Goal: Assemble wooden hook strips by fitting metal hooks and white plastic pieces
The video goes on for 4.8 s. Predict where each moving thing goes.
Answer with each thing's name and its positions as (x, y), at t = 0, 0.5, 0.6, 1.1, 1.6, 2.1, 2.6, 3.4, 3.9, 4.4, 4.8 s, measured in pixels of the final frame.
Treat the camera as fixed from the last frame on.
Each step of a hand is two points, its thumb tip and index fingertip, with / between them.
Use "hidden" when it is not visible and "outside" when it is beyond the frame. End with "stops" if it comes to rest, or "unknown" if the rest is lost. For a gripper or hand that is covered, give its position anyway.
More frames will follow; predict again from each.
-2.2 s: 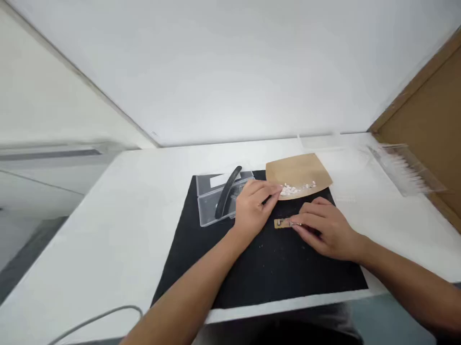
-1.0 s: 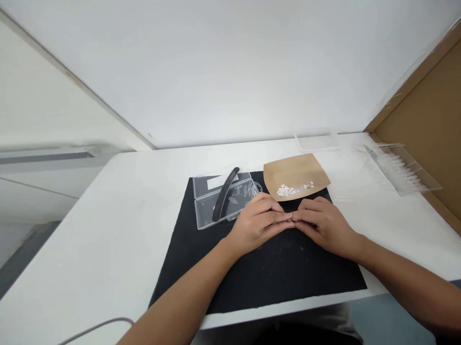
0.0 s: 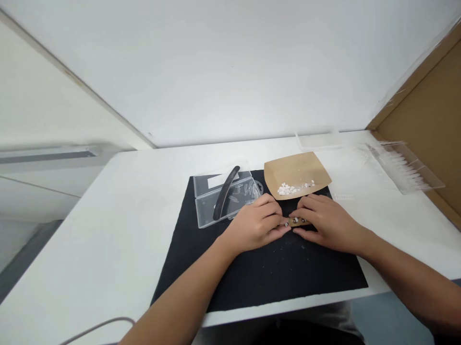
left hand: (289, 226)/(286, 223) (288, 224)/(286, 222) (288, 224)/(286, 222) (288, 226)/(288, 222) (287, 222)/(290, 222) (287, 222)/(288, 222) (286, 222)/(290, 214) (292, 228)/(297, 224) (293, 228)/(296, 226) (292, 222)/(294, 221) (292, 219)/(292, 216)

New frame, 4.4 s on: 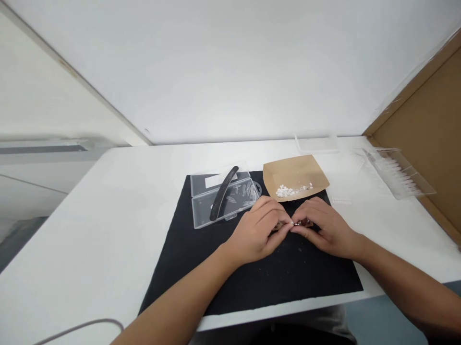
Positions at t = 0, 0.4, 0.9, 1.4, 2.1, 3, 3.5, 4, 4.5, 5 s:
left hand: (290, 225)/(293, 224) (291, 222)/(291, 218) (288, 220)/(294, 218) (288, 224)/(289, 226) (291, 227)/(293, 227) (294, 234)/(290, 234) (294, 230)/(297, 227) (294, 233)/(296, 233) (289, 227)/(292, 228) (290, 227)/(293, 228)
right hand: (293, 229)/(294, 227) (295, 227)/(294, 225) (298, 221)/(297, 224) (296, 226)/(297, 233) (297, 226)/(297, 238) (298, 228)/(295, 231) (304, 223)/(307, 241) (300, 227)/(303, 245) (297, 231)/(298, 246) (297, 229)/(305, 250)

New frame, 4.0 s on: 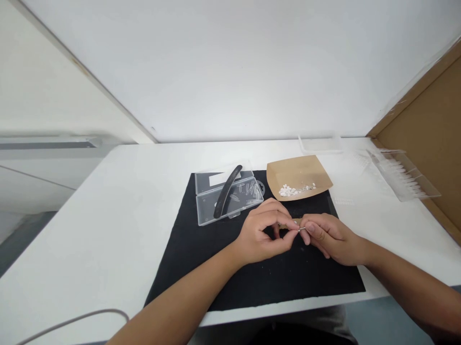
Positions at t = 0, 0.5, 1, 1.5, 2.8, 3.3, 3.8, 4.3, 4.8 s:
left hand: (297, 232)/(299, 231) (292, 226)/(295, 226) (293, 225)/(297, 227) (293, 223)/(296, 224) (287, 224)/(288, 232) (290, 223)/(293, 229) (291, 223)/(297, 225) (288, 225)/(299, 225) (296, 227)/(297, 225)

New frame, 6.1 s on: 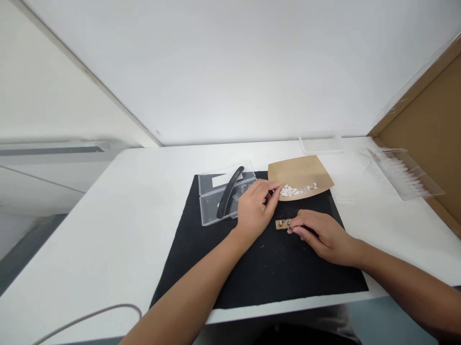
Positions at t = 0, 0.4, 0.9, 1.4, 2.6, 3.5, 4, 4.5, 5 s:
small metal hook with white piece: (290, 228) (300, 212) (303, 211) (298, 219) stops
small metal hook with white piece: hidden hidden (305, 220) (305, 220) (305, 220) (305, 220) (306, 219) (304, 215) (307, 204)
left hand: (280, 188)/(280, 189) (278, 187)/(280, 188) (290, 221)/(290, 214) (296, 232)/(291, 219) (292, 228)/(288, 223) (292, 229)/(287, 223) (292, 229)/(287, 224) (292, 228)/(287, 224) (297, 235)/(289, 221)
right hand: (296, 230)/(290, 233) (303, 215)/(295, 210) (305, 209)/(303, 210) (297, 219)/(301, 221) (295, 225)/(298, 223) (302, 225)/(303, 219) (303, 221)/(308, 223) (301, 217)/(306, 221) (303, 207)/(306, 210)

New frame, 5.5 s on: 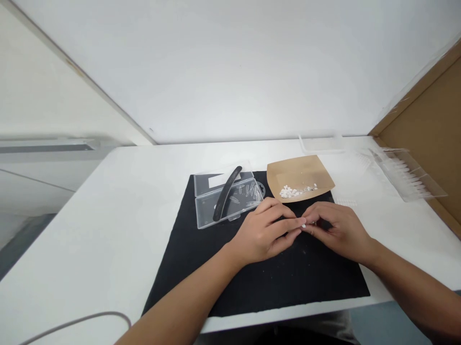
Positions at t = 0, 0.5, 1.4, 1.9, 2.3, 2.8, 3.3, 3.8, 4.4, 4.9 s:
small metal hook with white piece: (303, 225) (301, 227) (300, 222) (298, 222) (297, 223) (297, 223) (297, 224) (296, 225) stops
left hand: (298, 230)/(307, 223) (297, 231)/(303, 227) (297, 224)/(300, 220) (294, 222)/(298, 221) (293, 223)/(297, 225) (293, 223)/(297, 224) (293, 224)/(294, 227) (292, 228)/(291, 230) (293, 226)/(292, 229) (289, 229)/(290, 232)
right hand: (302, 224)/(306, 227) (302, 225)/(304, 227) (297, 228)/(300, 229) (300, 226)/(304, 233) (299, 226)/(303, 234) (301, 225)/(304, 232) (300, 226)/(302, 237) (298, 226)/(302, 240) (299, 225)/(303, 238) (296, 228)/(300, 241)

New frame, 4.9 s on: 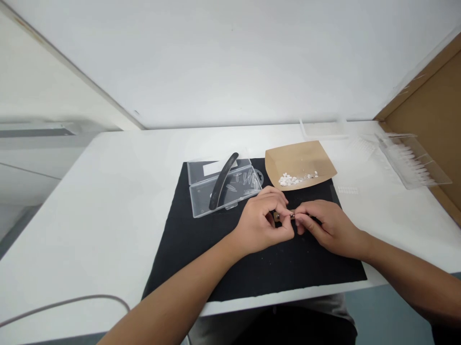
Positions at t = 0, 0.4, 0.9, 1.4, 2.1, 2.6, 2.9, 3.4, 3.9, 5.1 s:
small metal hook with white piece: (292, 216) (294, 215) (297, 216) (298, 214) (299, 218) (300, 216) (299, 216) (299, 213) (299, 208) (302, 213)
left hand: (288, 218)/(288, 221) (292, 218)/(289, 221) (295, 219)/(295, 218) (295, 221)/(297, 215) (299, 227)/(299, 222) (300, 219)/(297, 218) (297, 217)/(296, 219) (297, 213)/(296, 214) (297, 215)/(299, 208) (296, 218)/(305, 212)
right hand: (295, 216)/(298, 229) (299, 213)/(299, 228) (299, 212)/(297, 224) (299, 212)/(298, 223) (303, 216)/(299, 220) (303, 215)/(298, 217) (301, 216)/(298, 218) (296, 221)/(300, 218) (305, 212)/(306, 226) (303, 219)/(304, 220)

